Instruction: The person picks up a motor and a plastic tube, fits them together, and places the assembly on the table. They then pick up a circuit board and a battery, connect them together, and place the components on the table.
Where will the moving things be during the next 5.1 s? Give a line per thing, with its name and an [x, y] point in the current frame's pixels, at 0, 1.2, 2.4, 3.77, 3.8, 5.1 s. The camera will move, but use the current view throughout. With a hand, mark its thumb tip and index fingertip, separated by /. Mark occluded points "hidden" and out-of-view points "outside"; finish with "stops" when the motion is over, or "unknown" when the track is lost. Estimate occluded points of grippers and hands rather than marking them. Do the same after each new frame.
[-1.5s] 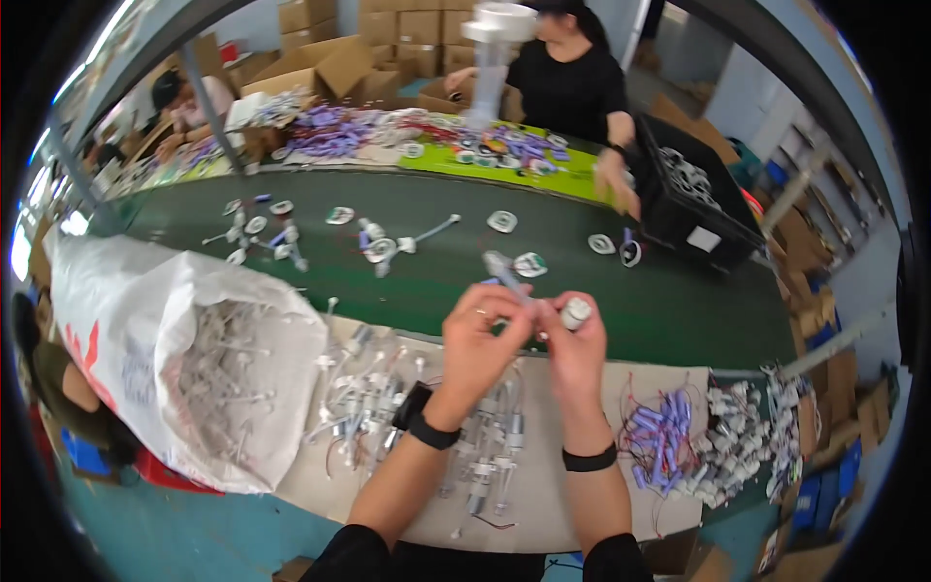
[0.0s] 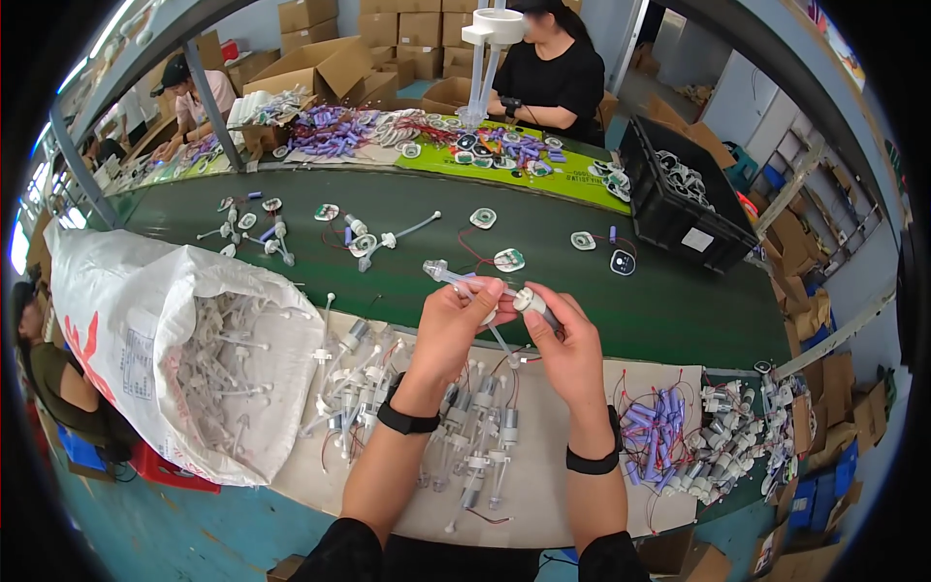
small silver and white pump motor: [535, 306] [543, 309] [553, 302] [696, 396] [694, 393] hidden
clear plastic tube with white fittings: [460, 281] [467, 285] [490, 302] [629, 402] [628, 402] hidden
green circuit board in oval white cover: [509, 259] [509, 259] [509, 259] [484, 252] [486, 255] [470, 278]
left hand: [492, 282]/[503, 289] [521, 296]/[521, 291] [515, 298]/[524, 299] [469, 268]/[465, 250] [474, 268]/[472, 248] [467, 277]/[470, 271]
right hand: [527, 313]/[531, 286] [533, 315]/[534, 289] [599, 274]/[599, 266] [786, 378]/[786, 354] [783, 372]/[781, 350] [497, 286]/[497, 280]

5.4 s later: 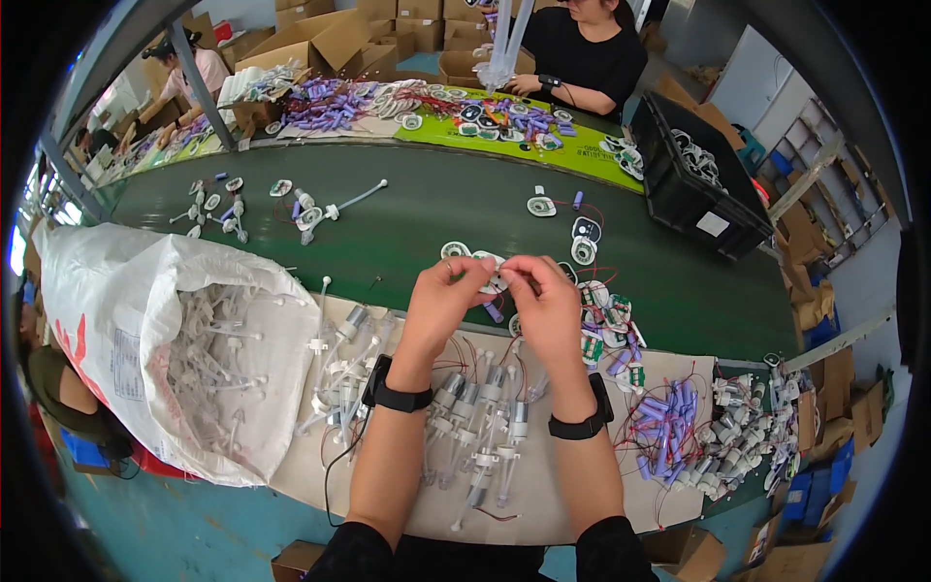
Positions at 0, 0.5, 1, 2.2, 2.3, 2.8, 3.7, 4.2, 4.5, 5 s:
small silver and white pump motor: hidden hidden hidden hidden hidden hidden [368, 175] [353, 197] stops
clear plastic tube with white fittings: hidden hidden hidden hidden hidden hidden [392, 232] [396, 210] stops
green circuit board in oval white cover: [489, 272] [490, 263] [491, 266] [495, 265] [496, 264] [499, 263] [348, 128] [312, 174] stops
pile of motors with clear tubes: [477, 425] [477, 425] [477, 425] [477, 425] [477, 425] [477, 425] [477, 425] [477, 425] [477, 425] [404, 408]
left hand: [489, 266]/[491, 269] [490, 270]/[494, 267] [483, 268]/[482, 247] [485, 267]/[485, 244] [487, 267]/[487, 245] [493, 267]/[491, 243] [338, 131]/[337, 114] [287, 186]/[280, 182] [510, 407]/[513, 390] [460, 461]/[470, 434]
right hand: [509, 273]/[510, 264] [506, 276]/[506, 268] [506, 279]/[507, 269] [511, 279]/[510, 268] [512, 278]/[511, 267] [512, 275]/[511, 265] [768, 321]/[759, 291] [760, 321]/[753, 291] [693, 362]/[693, 335] [465, 408]/[465, 384]

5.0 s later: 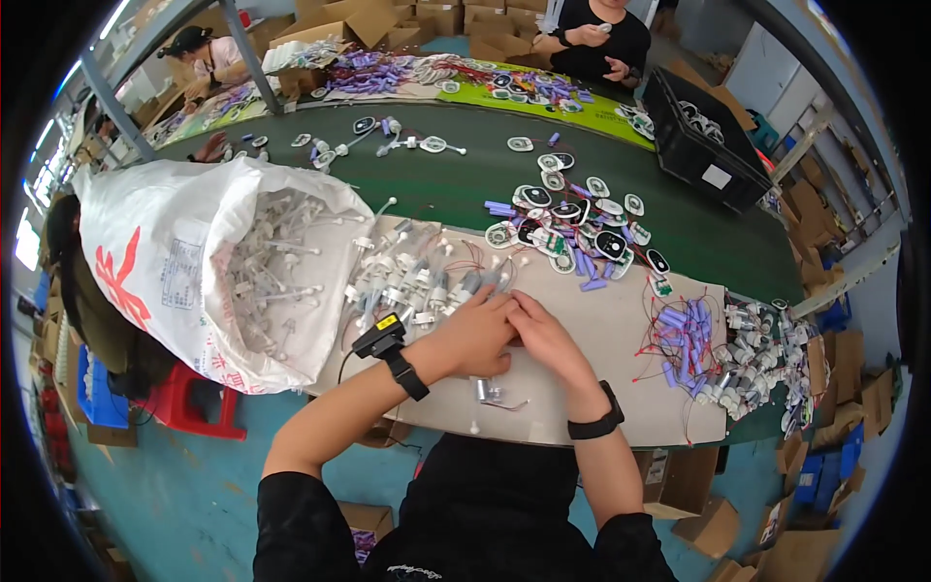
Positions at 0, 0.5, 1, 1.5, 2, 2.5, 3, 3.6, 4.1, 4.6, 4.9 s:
heap of circuit boards with purple batteries: [570, 223] [570, 223] [558, 243] [554, 236] [558, 243] [581, 273] [554, 274] [559, 273] [557, 289] [557, 312] [548, 314]
pile of motors with clear tubes: [454, 308] [439, 323] stops
left hand: [505, 358]/[513, 334] [496, 248]/[500, 230] [532, 146]/[503, 137] [586, 203]/[571, 209] [590, 252]/[580, 239] [539, 249]/[532, 229] [522, 206]/[498, 205] [578, 211]/[569, 217] [563, 339]/[569, 308] [530, 252]/[525, 229] [553, 245]/[540, 237]
right hand: [509, 308]/[506, 293] [630, 227]/[630, 221] [604, 177]/[624, 187] [569, 174]/[573, 196] [595, 203]/[583, 231] [655, 291]/[653, 267] [613, 254]/[615, 248] [581, 213]/[569, 210] [585, 327]/[595, 284] [612, 261]/[624, 240] [597, 259]/[603, 234]

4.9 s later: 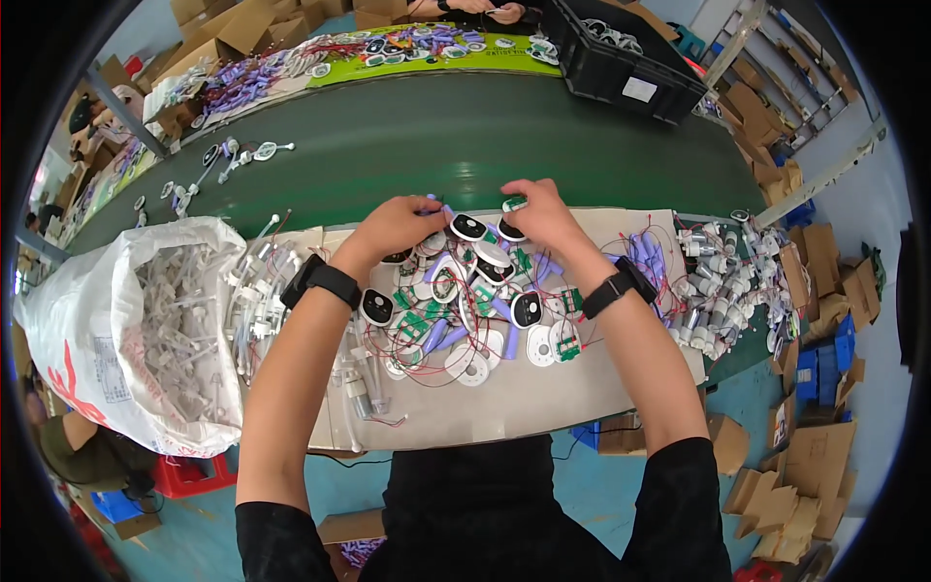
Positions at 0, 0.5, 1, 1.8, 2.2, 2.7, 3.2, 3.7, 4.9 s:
heap of circuit boards with purple batteries: [463, 295] [480, 315] [491, 315] [462, 301] [453, 291] [463, 292] [463, 303] stops
green circuit board in oval white cover: [564, 342] [564, 342] [581, 360] [723, 209] [703, 199] [679, 224] [679, 188] [688, 40] [457, 129]
green circuit board in oval white cover: hidden hidden hidden hidden hidden hidden [487, 297] [431, 208] [363, 124]
left hand: [448, 216]/[437, 209] [478, 254]/[481, 237] [436, 303]/[441, 270] [434, 419]/[437, 394] [550, 323]/[530, 255] [525, 320]/[520, 299] [403, 332]/[404, 310] [326, 185]/[337, 211] [316, 156]/[313, 152]
right hand: [508, 216]/[511, 185] [528, 257]/[517, 226] [578, 376]/[594, 342] [710, 243]/[708, 190] [693, 243]/[685, 186] [668, 244]/[667, 215] [672, 218]/[666, 170] [678, 67]/[664, 10] [427, 168]/[421, 145]

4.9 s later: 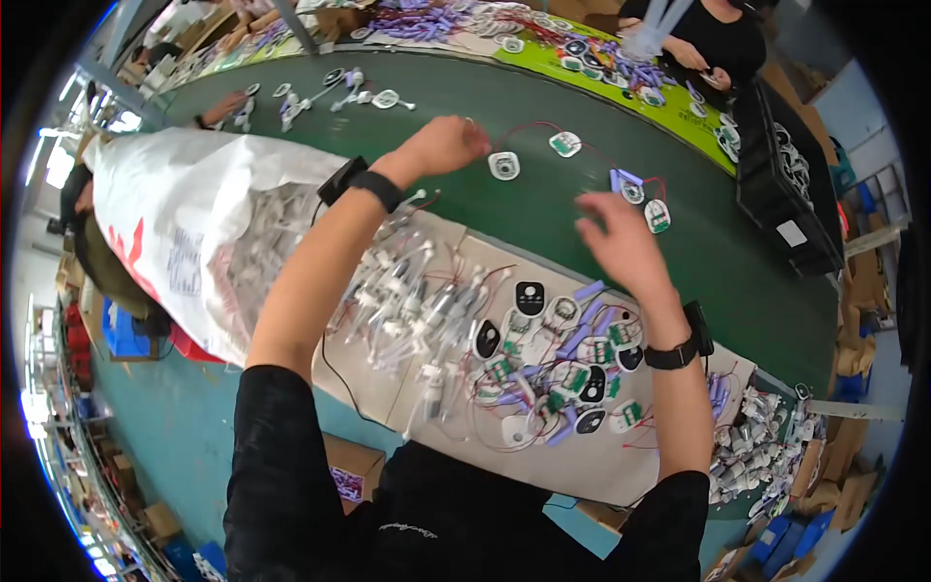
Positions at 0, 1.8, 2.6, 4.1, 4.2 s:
green circuit board in oval white cover: [564, 143] [564, 143] [564, 143] [575, 184] [577, 186]
pump motor with clear tube attached: hidden [443, 311] [719, 247] hidden hidden
left hand: [483, 153]/[480, 144] [428, 301]/[432, 293] [510, 187]/[509, 186] [563, 191]/[568, 163] [565, 191]/[571, 165]
right hand: [587, 231]/[592, 204] [451, 304]/[463, 270] [725, 174]/[707, 158] [610, 211]/[607, 205] [609, 211]/[605, 205]

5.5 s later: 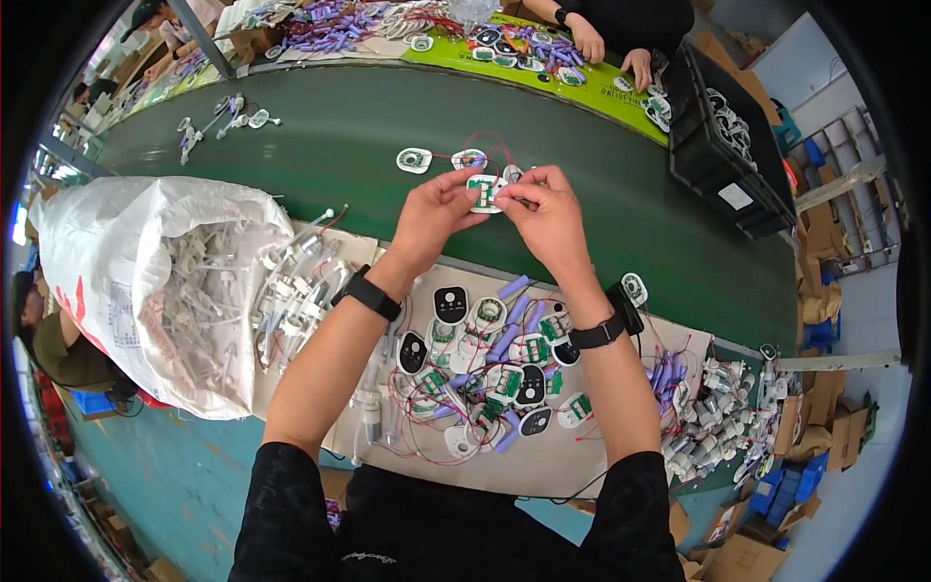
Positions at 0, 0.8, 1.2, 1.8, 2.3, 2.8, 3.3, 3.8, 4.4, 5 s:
green circuit board in oval white cover: [486, 194] [488, 191] [488, 185] [417, 182] [396, 176] [364, 188] stops
pump motor with clear tube attached: hidden hidden hidden hidden hidden [376, 343] [368, 348] [314, 256] [593, 181] [555, 182]
left hand: [475, 193]/[480, 173] [479, 192]/[483, 170] [479, 187]/[483, 166] [408, 177]/[416, 163] [389, 169]/[391, 156] [307, 281]/[306, 265] [352, 384]/[347, 362] [274, 289]/[303, 260] [545, 139]/[539, 139] [466, 163]/[469, 154]
right hand: [503, 201]/[503, 191] [502, 198]/[501, 191] [498, 193]/[497, 186] [532, 205]/[527, 185] [489, 199]/[496, 158] [387, 318]/[374, 314] [404, 338]/[394, 326] [349, 310]/[354, 217] [613, 183]/[603, 174] [559, 168]/[554, 153]

